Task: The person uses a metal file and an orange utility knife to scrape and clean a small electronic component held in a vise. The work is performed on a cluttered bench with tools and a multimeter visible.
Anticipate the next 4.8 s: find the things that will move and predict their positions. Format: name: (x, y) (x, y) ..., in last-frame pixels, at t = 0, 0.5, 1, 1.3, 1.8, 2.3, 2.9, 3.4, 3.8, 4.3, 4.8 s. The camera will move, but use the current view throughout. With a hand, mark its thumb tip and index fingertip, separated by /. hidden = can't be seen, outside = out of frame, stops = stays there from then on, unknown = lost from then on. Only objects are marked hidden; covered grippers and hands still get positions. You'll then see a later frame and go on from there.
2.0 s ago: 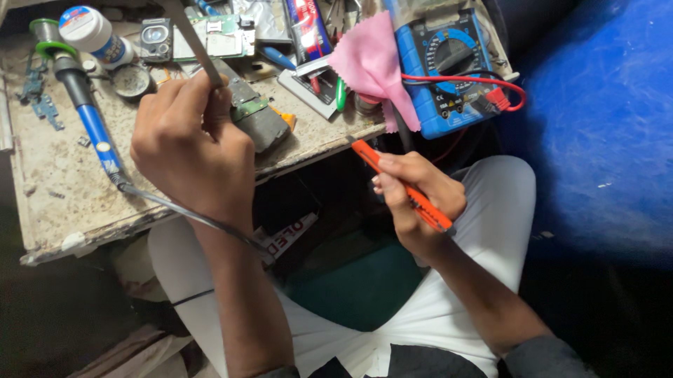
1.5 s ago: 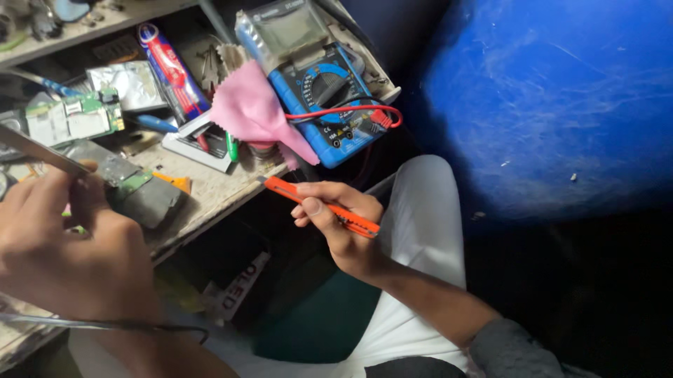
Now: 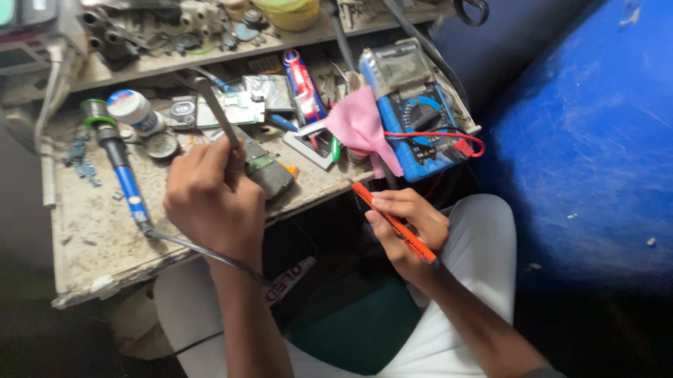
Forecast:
orange utility knife: (394, 223) (324, 173) (326, 159) (322, 167) (324, 167) (323, 171) (318, 177) (318, 176) (319, 173) stops
right hand: (372, 212)/(380, 201) (294, 166)/(297, 154) (300, 163)/(304, 151) (297, 168)/(303, 160) (294, 167)/(302, 158) (293, 171)/(301, 162) (291, 176)/(297, 167) (291, 177)/(299, 167) (296, 169)/(305, 163) stops

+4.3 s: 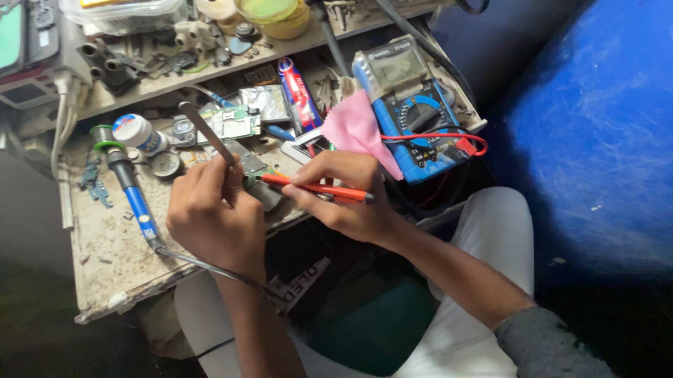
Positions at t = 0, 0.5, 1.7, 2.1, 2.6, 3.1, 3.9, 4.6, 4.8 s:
orange utility knife: (316, 188) (318, 183) (317, 182) (314, 187) (311, 186) (306, 184) (306, 180) (293, 167) (296, 169)
right hand: (291, 188)/(298, 180) (290, 185)/(298, 179) (288, 187)/(295, 177) (287, 186)/(294, 180) (283, 185)/(289, 176) (280, 186)/(285, 174) (280, 182)/(285, 170) (266, 164)/(269, 153) (269, 166)/(270, 155)

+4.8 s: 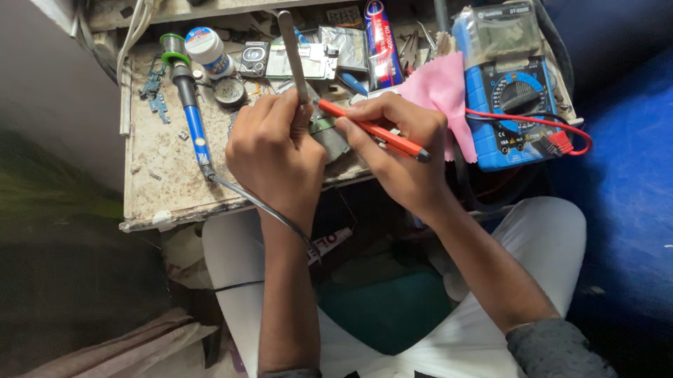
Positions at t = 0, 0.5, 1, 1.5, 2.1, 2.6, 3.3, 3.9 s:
orange utility knife: (373, 129) (376, 126) (378, 123) (409, 138) (406, 138) (395, 153) (389, 162) (407, 141)
right hand: (347, 119)/(351, 107) (348, 116)/(353, 105) (349, 112)/(354, 107) (381, 125)/(390, 121) (375, 128)/(381, 125) (366, 147)/(373, 142) (362, 165)/(367, 154) (374, 134)/(389, 127)

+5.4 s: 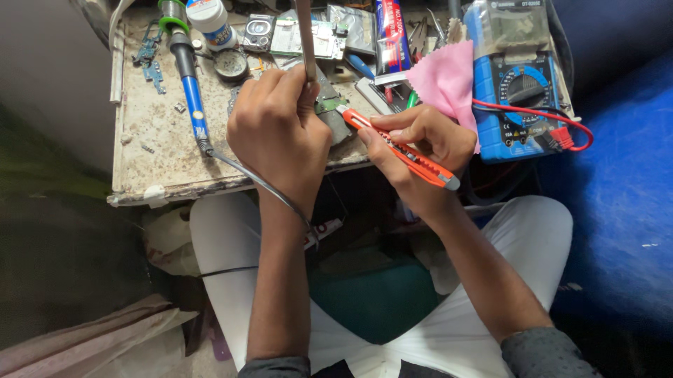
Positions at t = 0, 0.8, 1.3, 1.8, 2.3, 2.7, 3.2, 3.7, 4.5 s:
orange utility knife: (399, 148) (382, 166) (409, 146) (393, 143) (396, 140) (398, 150) stops
flat metal file: (307, 37) (308, 39) (308, 40) (310, 42) (312, 54) (313, 53) stops
right hand: (368, 131)/(392, 141) (355, 159)/(356, 156) (377, 141)/(399, 125) (382, 145)/(393, 129) (394, 148)/(403, 129) (395, 147)/(403, 139) (396, 145)/(402, 139) stops

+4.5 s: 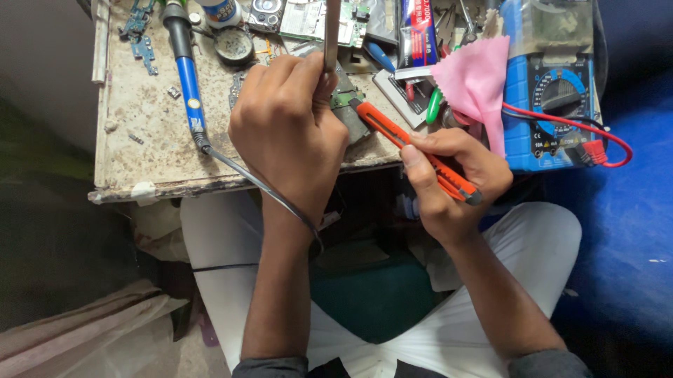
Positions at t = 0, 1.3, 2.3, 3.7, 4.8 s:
flat metal file: (332, 33) (330, 34) (331, 32) (331, 28) (330, 8)

